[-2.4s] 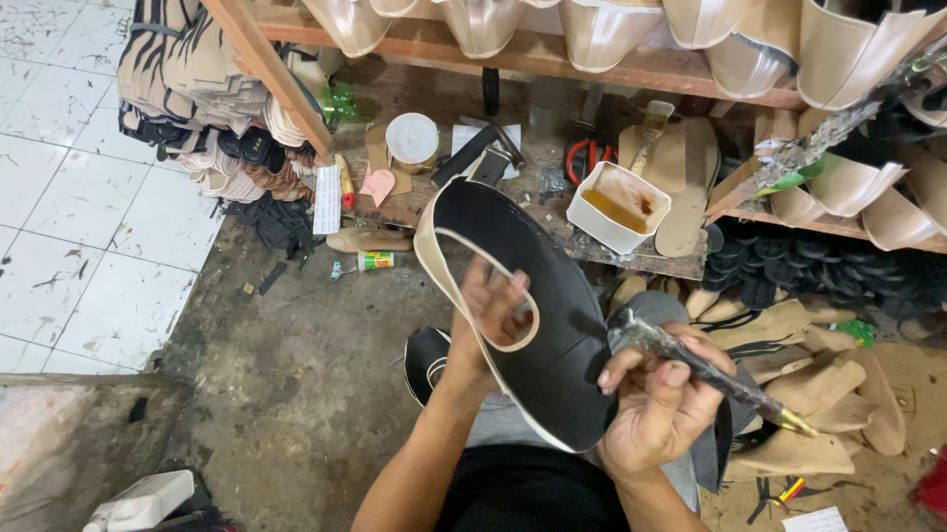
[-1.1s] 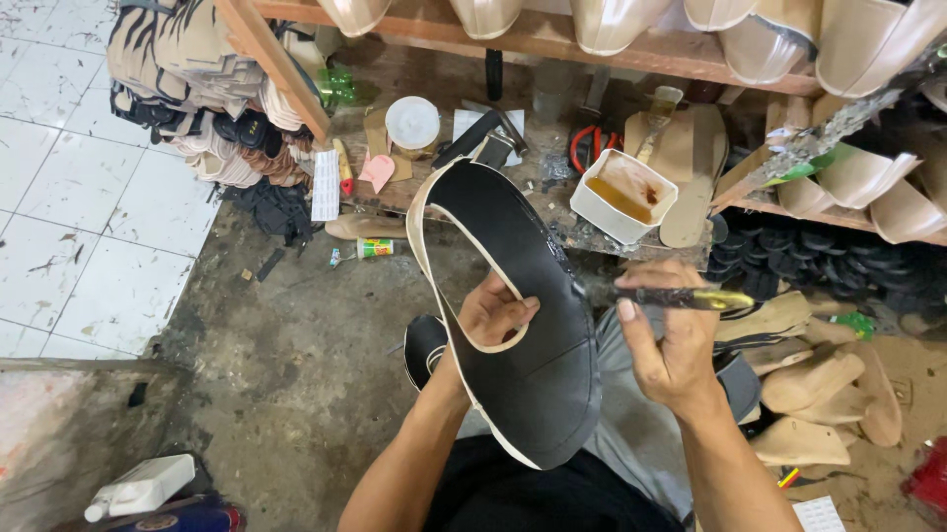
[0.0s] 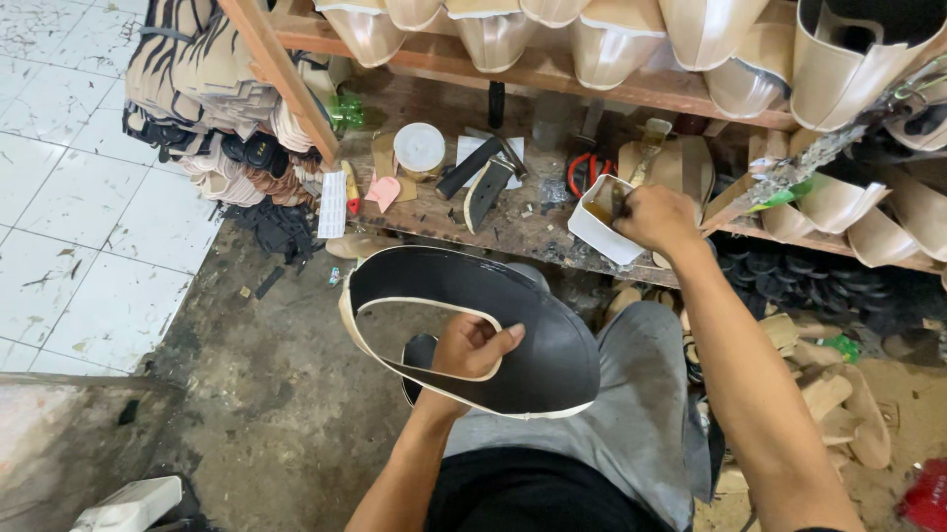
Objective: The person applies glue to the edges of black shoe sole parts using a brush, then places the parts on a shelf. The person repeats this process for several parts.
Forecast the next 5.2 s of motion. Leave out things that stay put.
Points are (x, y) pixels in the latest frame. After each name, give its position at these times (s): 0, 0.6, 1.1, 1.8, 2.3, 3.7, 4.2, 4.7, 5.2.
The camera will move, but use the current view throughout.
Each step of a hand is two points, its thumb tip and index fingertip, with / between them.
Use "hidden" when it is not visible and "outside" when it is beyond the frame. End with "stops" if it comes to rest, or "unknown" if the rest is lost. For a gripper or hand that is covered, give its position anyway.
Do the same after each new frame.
beige shoe upper with black lining: (481, 328) (501, 308) (497, 316) (461, 333) (470, 359) (504, 358) (507, 329) (520, 330) (525, 340)
glue brush with yellow-tipped handle: (621, 207) (680, 258) (645, 244) (708, 229) (643, 175) (626, 318) (676, 297) (657, 326) (679, 254)
left hand: (517, 332)/(511, 332) (535, 314)/(544, 320) (529, 321)/(540, 322) (505, 309)/(507, 328) (497, 328)/(497, 341) (518, 309)/(523, 333) (533, 323)/(533, 306) (539, 307)/(522, 327) (565, 344)/(565, 341)
right hand: (619, 226)/(633, 218) (641, 279)/(635, 264) (623, 278)/(613, 267) (662, 247)/(661, 236) (633, 199)/(652, 192) (614, 340)/(610, 325) (639, 302)/(639, 287) (619, 322)/(621, 304) (645, 260)/(649, 246)

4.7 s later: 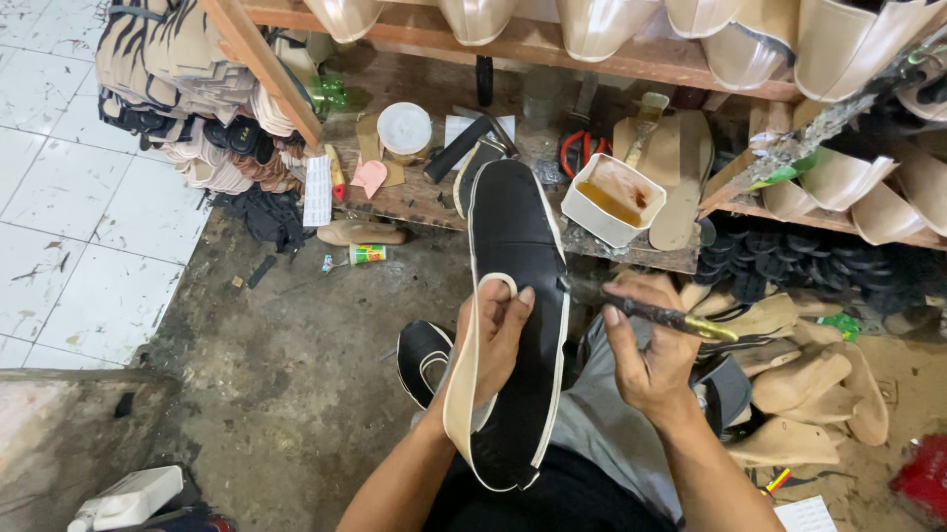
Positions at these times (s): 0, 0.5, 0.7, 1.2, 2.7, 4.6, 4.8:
beige shoe upper with black lining: (512, 318) (517, 327) (477, 297) (514, 296) (456, 258) hidden hidden
glue brush with yellow-tipped handle: (651, 312) (675, 237) (706, 263) (669, 316) (688, 278) hidden hidden
left hand: (531, 293)/(514, 314) (558, 331)/(558, 327) (528, 327)/(535, 283) (536, 305)/(520, 300) (509, 270)/(497, 231) (460, 323)/(459, 291) (450, 314)/(446, 283)
right hand: (612, 308)/(614, 290) (640, 244)/(643, 228) (650, 256)/(654, 242) (623, 308)/(629, 290) (648, 275)/(667, 235) unknown

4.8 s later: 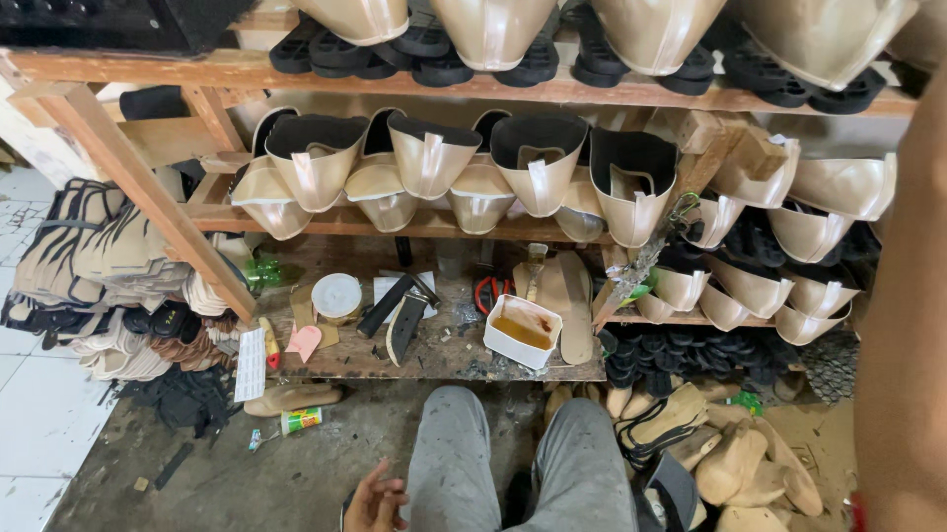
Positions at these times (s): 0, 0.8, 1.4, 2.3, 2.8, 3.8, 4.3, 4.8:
glue brush with yellow-tipped handle: hidden (589, 455) (564, 456) (555, 466) (552, 468) (604, 370) (526, 315) (575, 323)
beige shoe upper with black lining: hidden outside outside (354, 529) (311, 520) (490, 432) (436, 460) (422, 392)
left hand: (395, 469)/(387, 435) outside outside (392, 527)/outside outside/(303, 529) (465, 465)/(475, 449) (461, 476)/(467, 464) (460, 460)/(459, 458)
right hand: (898, 5)/outside (560, 476)/(598, 423) (540, 480)/(570, 423) (537, 490)/(559, 429) (533, 494)/(555, 433) (576, 376)/(590, 336) (520, 331)/(537, 321) (562, 336)/(579, 330)

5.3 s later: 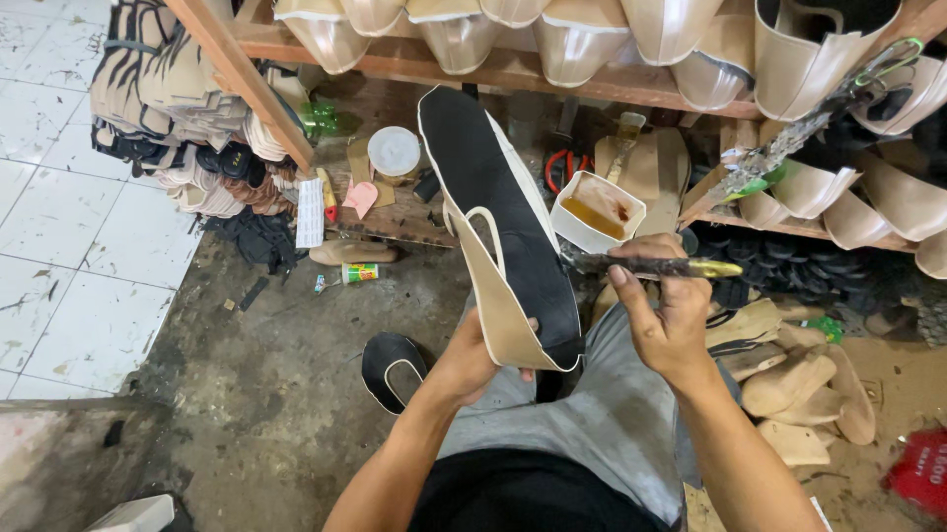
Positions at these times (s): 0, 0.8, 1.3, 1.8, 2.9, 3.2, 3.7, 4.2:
glue brush with yellow-tipped handle: (651, 266) (602, 290) (596, 286) (581, 278) (653, 216) (640, 274) (604, 242) (687, 316)
beige shoe upper with black lining: (503, 236) (504, 254) (533, 351) (539, 382) (507, 377) (515, 369) (524, 376) (496, 330)
left hand: (533, 324)/(529, 328) (505, 300)/(503, 296) (498, 291)/(506, 269) (503, 295)/(509, 271) (489, 291)/(493, 279) (497, 277)/(504, 267) (509, 285)/(508, 260) (441, 260)/(423, 239)
right hand: (616, 268)/(615, 255) (584, 302)/(585, 289) (579, 296)/(577, 284) (567, 297)/(576, 287) (624, 236)/(625, 220) (603, 281)/(602, 266) (579, 270)/(578, 256) (656, 322)/(649, 304)

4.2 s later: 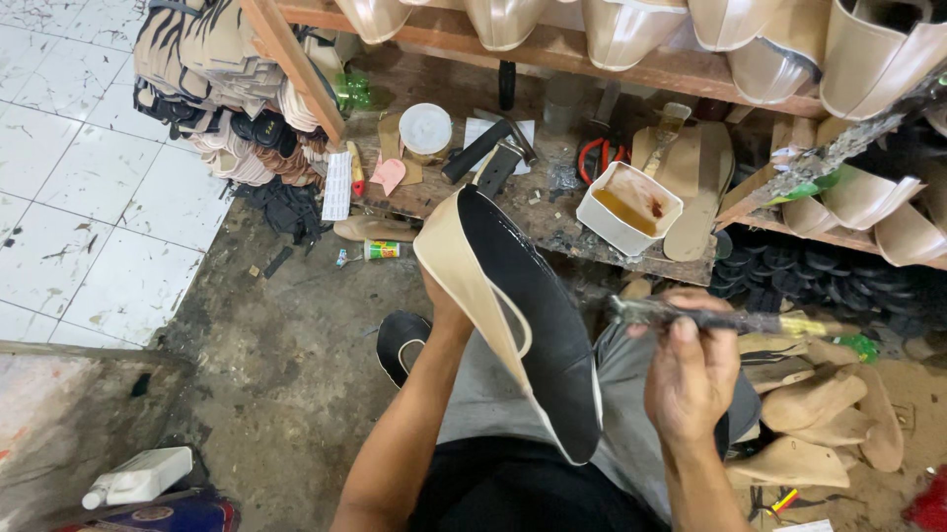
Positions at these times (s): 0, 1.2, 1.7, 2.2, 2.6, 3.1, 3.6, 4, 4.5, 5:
glue brush with yellow-tipped handle: (718, 319) (668, 306) (679, 294) (711, 272) (626, 192) (690, 226) (661, 246) (682, 253) (677, 280) (693, 288)
beige shoe upper with black lining: (515, 318) (512, 304) (512, 303) (468, 293) (471, 328) (487, 301) (478, 299) (479, 304) (463, 308) (478, 350)
left hand: (465, 242)/(449, 220) (533, 291)/(543, 274) (533, 287)/(541, 271) (505, 278)/(502, 270) (513, 329)/(515, 316) (530, 302)/(535, 318) (520, 300)/(533, 312) (526, 298)/(533, 321) (506, 290)/(522, 306) (524, 309)/(535, 303)
right hand: (684, 323)/(678, 304) (632, 313)/(631, 297) (633, 304)/(631, 288) (664, 283)/(663, 273) (625, 208)/(644, 200) (640, 257)/(637, 241) (637, 274)/(631, 260) (644, 275)/(640, 257) (646, 301)/(642, 284) (652, 288)/(653, 268)

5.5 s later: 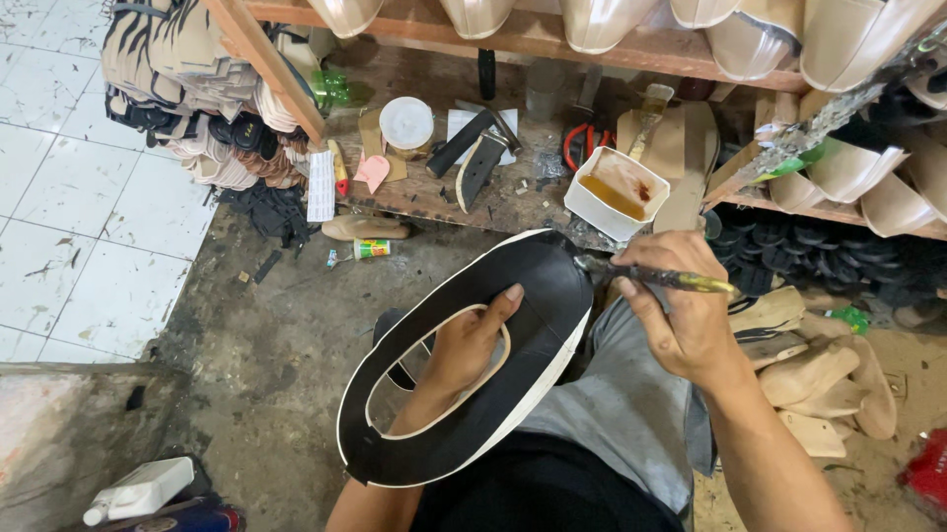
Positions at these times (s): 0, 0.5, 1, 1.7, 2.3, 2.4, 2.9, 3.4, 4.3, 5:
glue brush with yellow-tipped handle: (654, 276) (684, 213) (644, 161) (696, 240) (652, 282) (669, 272) (647, 313) (654, 305) (662, 308) (626, 338)
beige shoe upper with black lining: (471, 355) (452, 315) (467, 324) (504, 324) (516, 329) (523, 338) (514, 320) (504, 323) (514, 275) (516, 273)
left hand: (512, 294)/(527, 300) (492, 287)/(508, 306) (506, 301)/(513, 299) (561, 304)/(549, 327) (546, 294)/(524, 328) (551, 296)/(527, 329) (530, 279)/(510, 319) (538, 295)/(515, 337) (534, 277)/(513, 292) (530, 268)/(514, 274)
right hand: (625, 281)/(625, 261) (647, 239)/(644, 223) (636, 178)/(655, 170) (649, 254)/(650, 237) (623, 292)/(624, 275) (629, 282)/(633, 267) (609, 311)/(612, 290) (618, 316)/(619, 298) (623, 311)/(627, 292) (602, 349)/(600, 333)

